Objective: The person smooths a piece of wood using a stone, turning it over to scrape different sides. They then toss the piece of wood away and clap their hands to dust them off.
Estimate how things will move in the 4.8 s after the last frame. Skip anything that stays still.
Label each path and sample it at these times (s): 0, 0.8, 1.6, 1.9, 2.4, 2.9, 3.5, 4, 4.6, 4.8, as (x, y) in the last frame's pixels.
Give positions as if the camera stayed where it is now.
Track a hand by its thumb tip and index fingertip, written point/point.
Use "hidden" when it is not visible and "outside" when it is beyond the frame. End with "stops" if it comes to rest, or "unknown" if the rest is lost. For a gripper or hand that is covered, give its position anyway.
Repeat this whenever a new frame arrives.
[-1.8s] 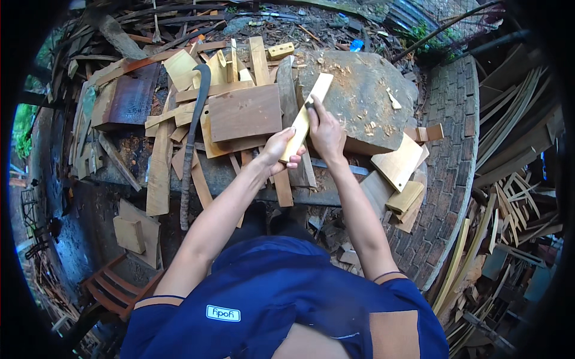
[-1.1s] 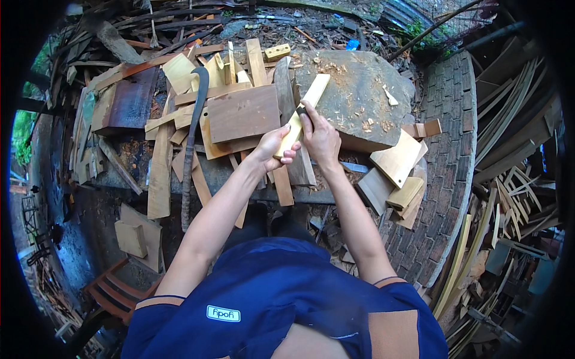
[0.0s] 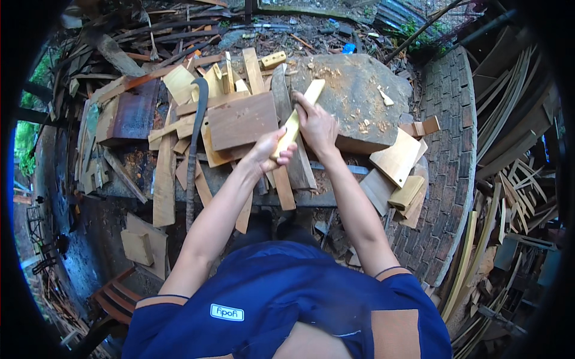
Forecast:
pale yellow wooden slat: (298, 118) (295, 119) (301, 107) (306, 105) (308, 104) (304, 123) (306, 130) (304, 129) (306, 129) (302, 128)
dark grey smoothing stone: (297, 102) (295, 116) (328, 123) (323, 115) (327, 115) (332, 115) (307, 132) (302, 119) (304, 119) (305, 133)
right hand: (298, 110)/(298, 100) (294, 119)/(294, 107) (324, 114)/(314, 119) (307, 117)/(307, 117) (308, 119)/(307, 123) (335, 114)/(337, 102) (306, 131)/(309, 118) (303, 124)/(305, 114) (304, 122)/(305, 113) (309, 138)/(312, 127)

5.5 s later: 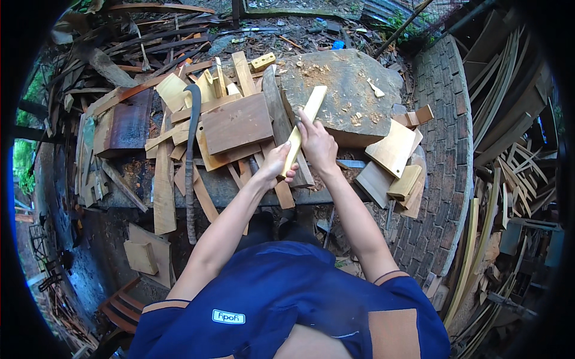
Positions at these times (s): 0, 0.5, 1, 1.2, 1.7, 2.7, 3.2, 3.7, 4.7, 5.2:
pale yellow wooden slat: (302, 130) (303, 130) (294, 128) (299, 128) (296, 128) (298, 125) (297, 126) (297, 128) (292, 125) (285, 127)
dark grey smoothing stone: (299, 119) (313, 103) (308, 102) (318, 91) (313, 102) (328, 124) (317, 101) (328, 86) (304, 83) (318, 120)
left hand: (288, 142)/(295, 152) (288, 143)/(295, 151) (279, 143)/(288, 150) (281, 141)/(290, 148) (282, 139)/(289, 149) (282, 137)/(298, 144) (294, 156)/(297, 149) (289, 153)/(295, 148) (286, 142)/(290, 143) (271, 134)/(287, 142)
right hand: (299, 126)/(301, 112) (310, 107)/(311, 96) (310, 103)/(311, 93) (315, 96)/(316, 85) (313, 101)/(313, 92) (328, 121)/(327, 117) (306, 101)/(327, 87) (313, 85)/(326, 75) (303, 85)/(305, 78) (316, 120)/(319, 113)

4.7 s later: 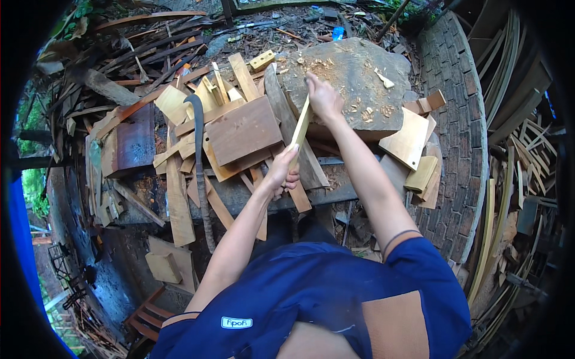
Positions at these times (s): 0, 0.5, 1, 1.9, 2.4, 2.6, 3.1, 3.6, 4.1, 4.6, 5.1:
pale yellow wooden slat: (300, 128) (294, 131) (298, 132) (296, 135) (297, 141) (300, 138) (307, 135) (274, 121) (286, 160) (280, 134) (278, 139)
dark grey smoothing stone: (308, 82) (328, 120) (313, 126) (292, 123) (309, 83) (313, 74) (310, 141) (333, 154) (326, 131) (354, 112) (316, 101)
left hand: (296, 147)/(300, 147) (280, 140)/(297, 146) (286, 147)/(302, 148) (286, 151)/(294, 141) (287, 149)/(296, 140) (291, 146)/(301, 141) (302, 144)/(306, 152) (295, 138)/(297, 133) (324, 155)/(318, 136) (327, 115)/(316, 102) (315, 112)/(314, 107)
right hand: (308, 83)/(308, 75) (325, 121)/(327, 111) (300, 128)/(309, 115) (297, 121)/(298, 106) (308, 84)/(310, 75) (313, 72)/(317, 65) (313, 145)/(314, 127) (318, 165)/(322, 139) (320, 141)/(320, 114) (355, 113)/(360, 108) (317, 102)/(323, 93)

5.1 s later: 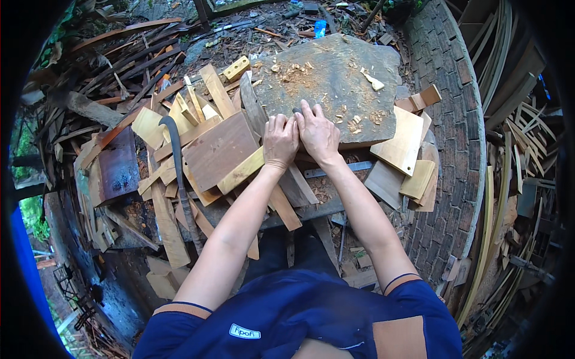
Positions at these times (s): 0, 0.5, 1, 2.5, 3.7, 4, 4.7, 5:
dark grey smoothing stone: (297, 112) (295, 105) (302, 123) (284, 111) (290, 122) (285, 121) (293, 116) (294, 113)
left hand: (297, 124)/(296, 118) (295, 122)/(293, 114) (290, 122)/(290, 117) (291, 122)/(290, 123) (284, 125)/(282, 124) stops
right hand: (298, 114)/(304, 102) (297, 111)/(303, 95) (302, 125)/(307, 110) (292, 114)/(293, 95) (293, 122)/(293, 103) (291, 122)/(289, 104) (295, 118)/(295, 102) (297, 115)/(297, 99)

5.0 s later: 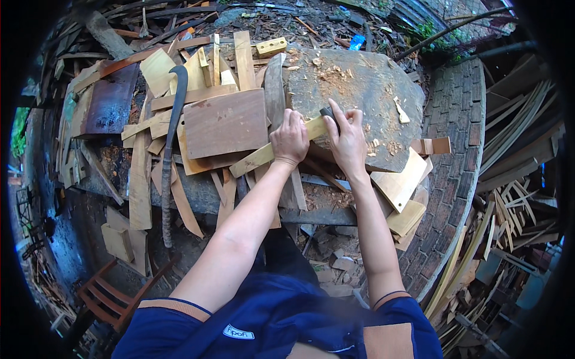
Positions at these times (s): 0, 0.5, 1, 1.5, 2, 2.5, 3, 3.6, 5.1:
pale yellow wooden slat: (274, 150) (281, 149) (284, 149) (278, 150) (281, 171) (321, 168) (314, 204) (311, 210) (287, 139)
dark grey smoothing stone: (327, 113) (326, 101) (359, 99) (364, 116) (364, 116) (364, 116) (364, 116) (364, 116) (349, 99)
left hand: (303, 122)/(302, 121) (306, 121)/(303, 119) (302, 119)/(301, 118) (308, 116)/(304, 118) (328, 133)/(319, 137) (318, 180)/(340, 152) (303, 176)/(335, 182) (298, 151)/(317, 158) (290, 141)/(286, 135)
right hand: (325, 116)/(331, 100) (325, 110)/(332, 96) (349, 100)/(350, 93) (328, 117)/(331, 112) (345, 129)/(338, 133) (331, 195)/(316, 154) (323, 236)/(313, 188) (330, 195)/(285, 219) (342, 106)/(353, 95)

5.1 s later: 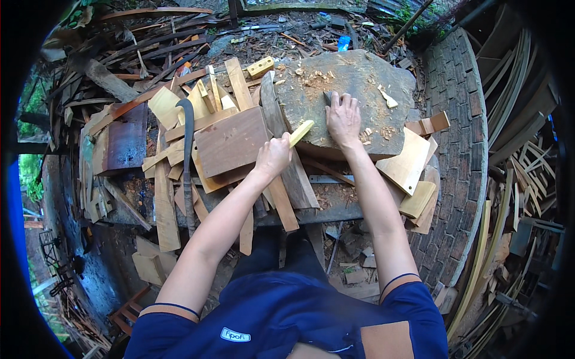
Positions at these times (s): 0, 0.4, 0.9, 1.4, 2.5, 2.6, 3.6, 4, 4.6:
pale yellow wooden slat: (286, 146) (289, 146) (288, 143) (294, 140) (287, 142) (295, 141) (290, 140) (293, 139) (276, 172)
dark grey smoothing stone: (331, 98) (313, 105) (309, 111) (316, 103) (301, 115) (312, 102) (298, 126) (304, 120) (300, 112)
right hand: (328, 106)/(336, 93) (308, 114)/(318, 100) (306, 119)/(318, 107) (309, 111)/(318, 103) (303, 117)/(314, 107) (309, 109)/(320, 99) (295, 133)/(312, 115) (307, 123)/(323, 107) (297, 119)/(309, 100)

